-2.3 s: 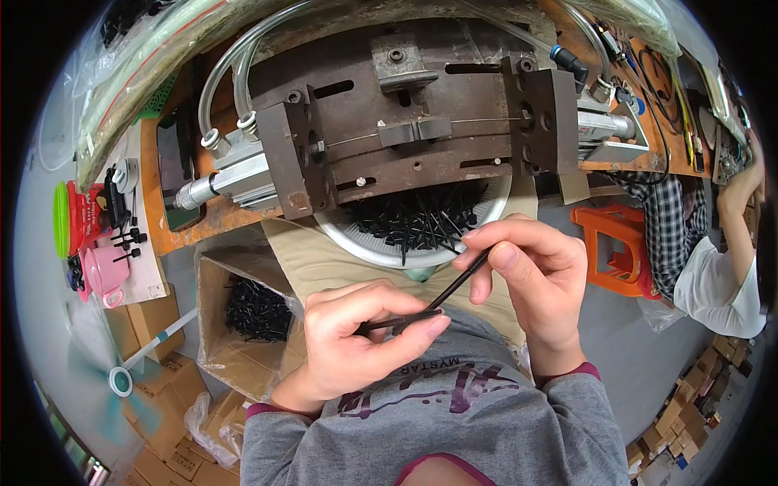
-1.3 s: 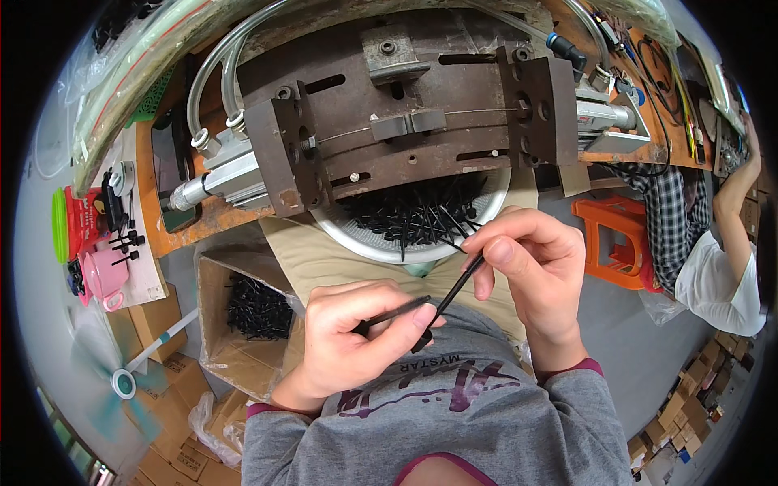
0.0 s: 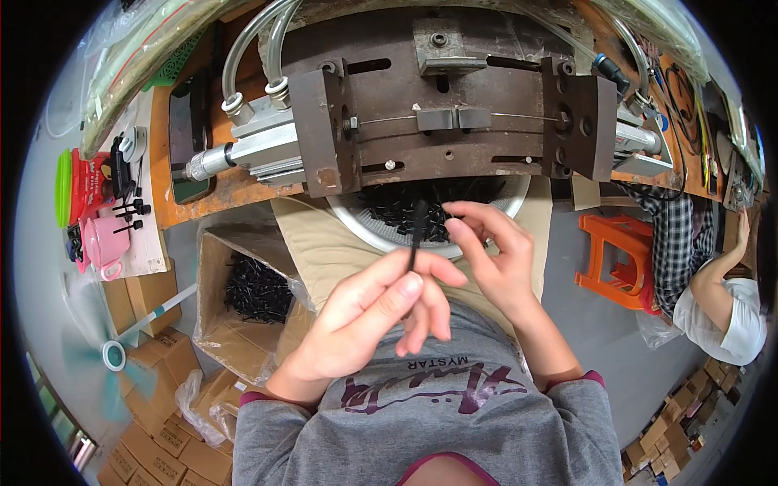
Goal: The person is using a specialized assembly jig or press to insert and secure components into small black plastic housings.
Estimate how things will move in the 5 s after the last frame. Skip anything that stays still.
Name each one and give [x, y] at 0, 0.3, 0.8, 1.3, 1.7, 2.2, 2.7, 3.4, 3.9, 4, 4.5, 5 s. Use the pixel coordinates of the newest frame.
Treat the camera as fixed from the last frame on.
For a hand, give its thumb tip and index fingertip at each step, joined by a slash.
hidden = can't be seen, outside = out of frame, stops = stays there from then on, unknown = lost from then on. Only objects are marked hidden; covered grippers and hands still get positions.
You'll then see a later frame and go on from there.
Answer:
black plastic stem with cap: [417, 234] [446, 287] [454, 292] [474, 283] hidden hidden hidden [107, 263] [424, 282] [438, 287] [471, 275] [473, 272]
left hand: [418, 273]/[451, 275] [440, 297]/[473, 321] [445, 302]/[459, 335] [465, 309]/[460, 316] [385, 325]/[385, 324] unknown
right hand: [453, 223]/[451, 208] [476, 252]/[449, 245] [476, 247]/[460, 242] [511, 227]/[494, 232] [736, 218]/[708, 213] [630, 218]/[608, 208] [530, 225]/[526, 195] [492, 224]/[483, 206] [495, 199]/[479, 203] [499, 197]/[477, 206] [509, 202]/[483, 213] [500, 220]/[484, 216]

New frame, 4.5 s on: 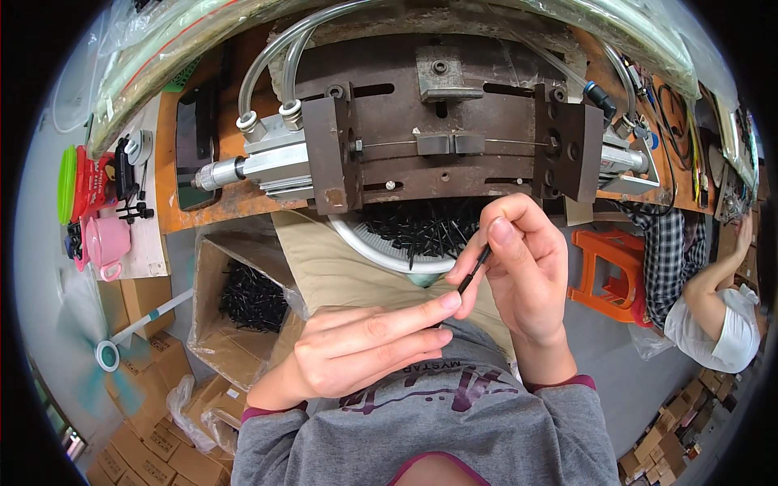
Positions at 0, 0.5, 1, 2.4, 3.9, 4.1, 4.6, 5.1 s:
black plastic stem with cap: [462, 289] [464, 286] [466, 286] [459, 135] hidden hidden hidden hidden
bunch of black plastic stems: hidden hidden hidden hidden hidden hidden [538, 210] [584, 225]
left hand: [433, 358]/[439, 332] [425, 351]/[429, 329] [431, 358]/[433, 332] [456, 220]/[457, 202] [463, 325]/[471, 296] [444, 278]/[419, 192] [443, 284]/[454, 234] [449, 227]/[452, 203]
right hand: [498, 223]/[474, 232] [489, 239]/[476, 235] [489, 252]/[476, 241] [530, 474]/outside unknown

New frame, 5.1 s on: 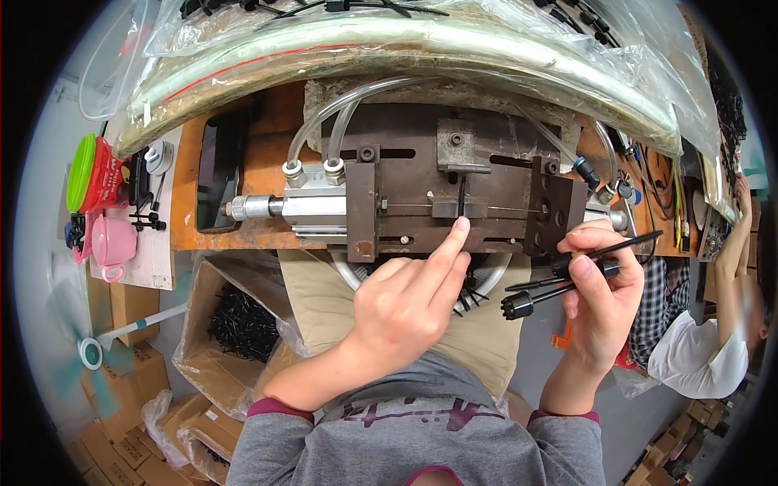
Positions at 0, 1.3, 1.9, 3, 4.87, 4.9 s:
bunch of black plastic stems: [565, 279] [570, 277] [551, 304] [557, 306] hidden hidden
left hand: [451, 278]/[456, 257] [451, 289]/[457, 266] [457, 283]/[468, 255] [451, 278]/[459, 255] [439, 343]/[450, 313] [442, 343]/[453, 310]
right hand: [569, 262]/[571, 233] [578, 259]/[578, 232] [558, 265]/[533, 279] [609, 267]/[572, 264] [432, 215]/[448, 163] [426, 163]/[445, 107]

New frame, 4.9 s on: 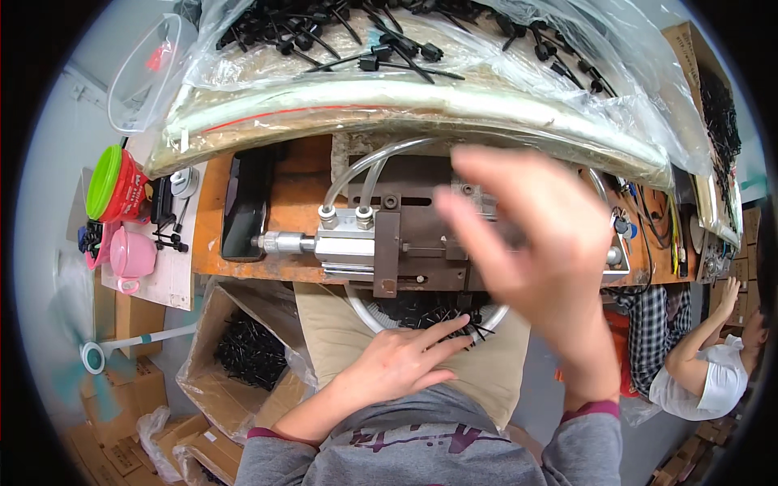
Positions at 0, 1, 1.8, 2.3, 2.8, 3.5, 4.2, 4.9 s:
bunch of black plastic stems: hidden [476, 53] [554, 336] [568, 319] [534, 313] [573, 326] [473, 253] [474, 236]
left hand: [451, 373]/[462, 342] [459, 365]/[471, 330] [459, 327]/[468, 304] [457, 311]/[468, 291] [482, 371]/[500, 348] [458, 312]/[467, 291] [432, 359]/[440, 344] [446, 363]/[463, 328]
right hand: [446, 213]/[464, 166] [498, 68]/[507, 61] [531, 303]/[539, 270] [547, 319]/[541, 306] [520, 316]/[511, 317] [599, 357]/[561, 286] [468, 313]/[477, 302] [462, 296]/[478, 273]

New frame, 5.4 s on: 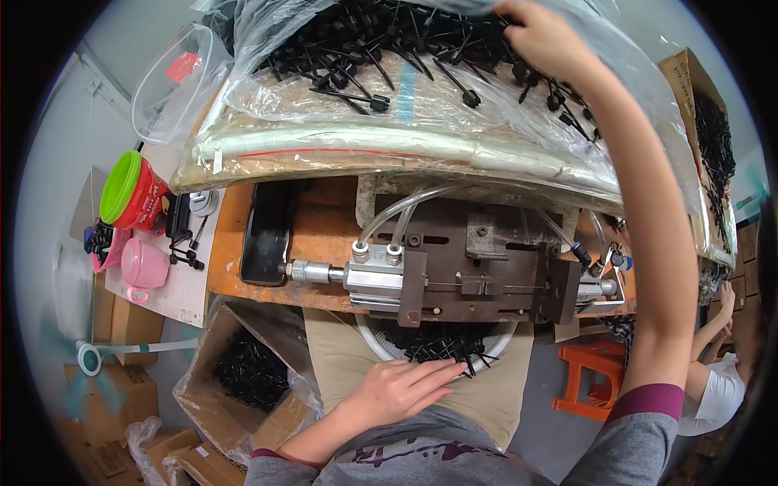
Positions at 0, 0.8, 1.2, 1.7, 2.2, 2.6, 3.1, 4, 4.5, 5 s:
bunch of black plastic stems: hidden hidden hidden hidden hidden hidden [511, 99] [535, 331] [575, 319] [567, 326]
black plastic stem with cap: hidden hidden hidden hidden hidden hidden hidden [488, 372] [482, 286] [482, 280]
left hand: [447, 390]/[459, 365] [438, 386]/[450, 365] [438, 386]/[450, 366] [438, 389]/[453, 372] [441, 392]/[454, 377] [450, 392]/[464, 378] [447, 395]/[462, 380] [472, 393]/[483, 358] [466, 343]/[473, 326] [467, 340]/[476, 323]
right hand: [506, 31]/[500, 12] [441, 29]/[481, 20] [450, 44]/[478, 28] [460, 76]/[463, 29] [554, 65]/[548, 52] [514, 122]/[494, 87] [516, 104]/[513, 85] [561, 330]/[544, 305] [593, 332]/[580, 309] [587, 338]/[574, 317]

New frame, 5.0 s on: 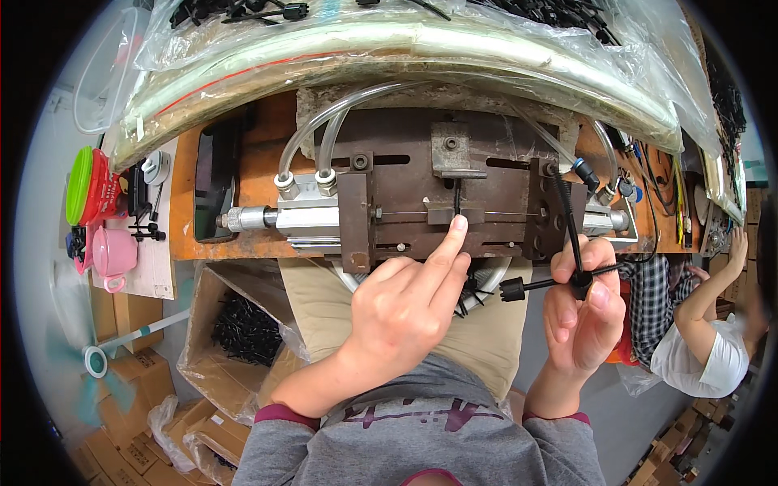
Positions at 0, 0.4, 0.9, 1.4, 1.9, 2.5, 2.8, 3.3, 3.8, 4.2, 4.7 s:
bunch of black plastic stems: [571, 272] [540, 277] [578, 221] [547, 274] [476, 221] [458, 204] [450, 238] hidden hidden hidden hidden
black plastic stem with cap: [457, 207] [455, 224] hidden hidden hidden hidden hidden hidden hidden hidden hidden
black plastic stem with cap: hidden hidden [460, 225] [456, 209] [458, 277] hidden hidden hidden hidden hidden hidden
bunch of black plastic stems: hidden hidden hidden hidden hidden hidden hidden hidden outside outside [490, 280]
left hand: [447, 281]/[454, 261] [480, 322]/[490, 270] [453, 303]/[460, 279] [446, 282]/[454, 260] [435, 342]/[443, 319] [433, 339]/[435, 327] [434, 329]/[447, 296] [438, 338]/[456, 311] [443, 345]/[458, 318] [450, 355]/[467, 320] [448, 321]/[459, 283]
right hand: [596, 288]/[579, 258] [571, 291]/[552, 265] [584, 280]/[589, 240] [508, 324]/[543, 287] [472, 290]/[481, 274] [455, 283]/[461, 265] [493, 93]/[512, 62] outside outside outside [470, 266]/[463, 262]

